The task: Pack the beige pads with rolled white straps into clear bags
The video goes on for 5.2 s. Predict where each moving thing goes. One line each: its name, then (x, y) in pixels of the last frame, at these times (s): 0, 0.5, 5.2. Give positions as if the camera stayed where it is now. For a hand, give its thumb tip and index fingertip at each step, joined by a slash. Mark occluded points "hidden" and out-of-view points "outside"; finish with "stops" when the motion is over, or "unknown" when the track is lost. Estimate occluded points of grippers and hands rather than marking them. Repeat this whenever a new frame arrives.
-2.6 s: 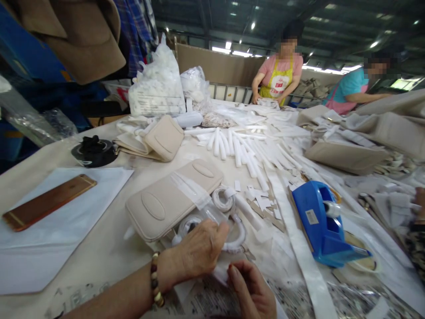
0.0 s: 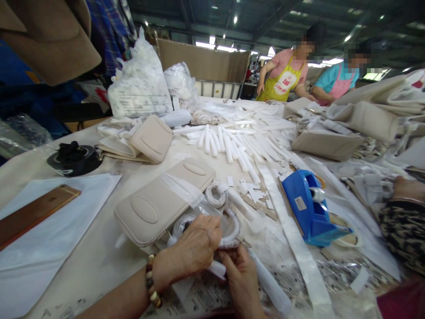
right hand: (220, 250)/(223, 252) (226, 248)/(221, 249) (291, 165)/(292, 166)

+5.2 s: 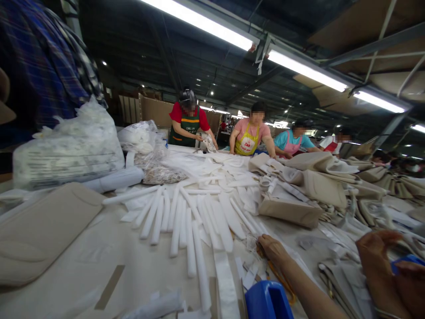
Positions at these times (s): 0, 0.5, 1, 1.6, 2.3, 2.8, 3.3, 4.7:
brown paper strip: hidden (250, 222) (249, 254) hidden hidden hidden outside outside
right hand: (257, 246)/(259, 246) (263, 199)/(262, 202) (249, 246)/(249, 247) unknown

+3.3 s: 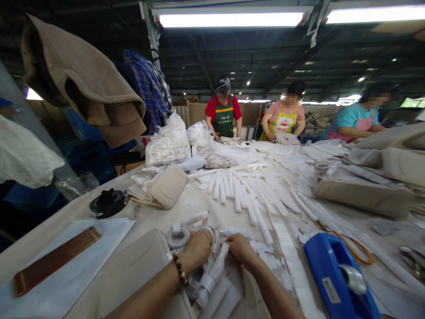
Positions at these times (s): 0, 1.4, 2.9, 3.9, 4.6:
brown paper strip: (222, 238) (217, 234) (209, 235) (211, 237) (214, 236)
right hand: (218, 238)/(222, 248) (222, 236)/(225, 233) (216, 240)/(209, 240) (216, 241)/(210, 241) (219, 239)/(214, 238)

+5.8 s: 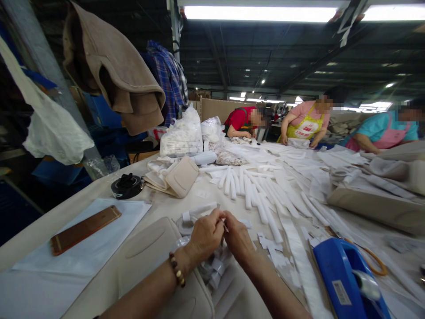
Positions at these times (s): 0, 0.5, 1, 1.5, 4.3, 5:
beige pad bundle with rolled white straps: (154, 264) (154, 264) (154, 264) (154, 264) (214, 266) (208, 275)
brown paper strip: (222, 219) (223, 221) (221, 227) (226, 237) hidden hidden
left hand: (222, 225)/(227, 224) (222, 224)/(222, 228) (215, 229)/(216, 233) (224, 242)/(216, 245) (150, 249)/(162, 250) (151, 246)/(159, 263)
right hand: (223, 225)/(216, 222) (224, 223)/(221, 225) (229, 224)/(228, 226) (235, 234)/(232, 238) unknown

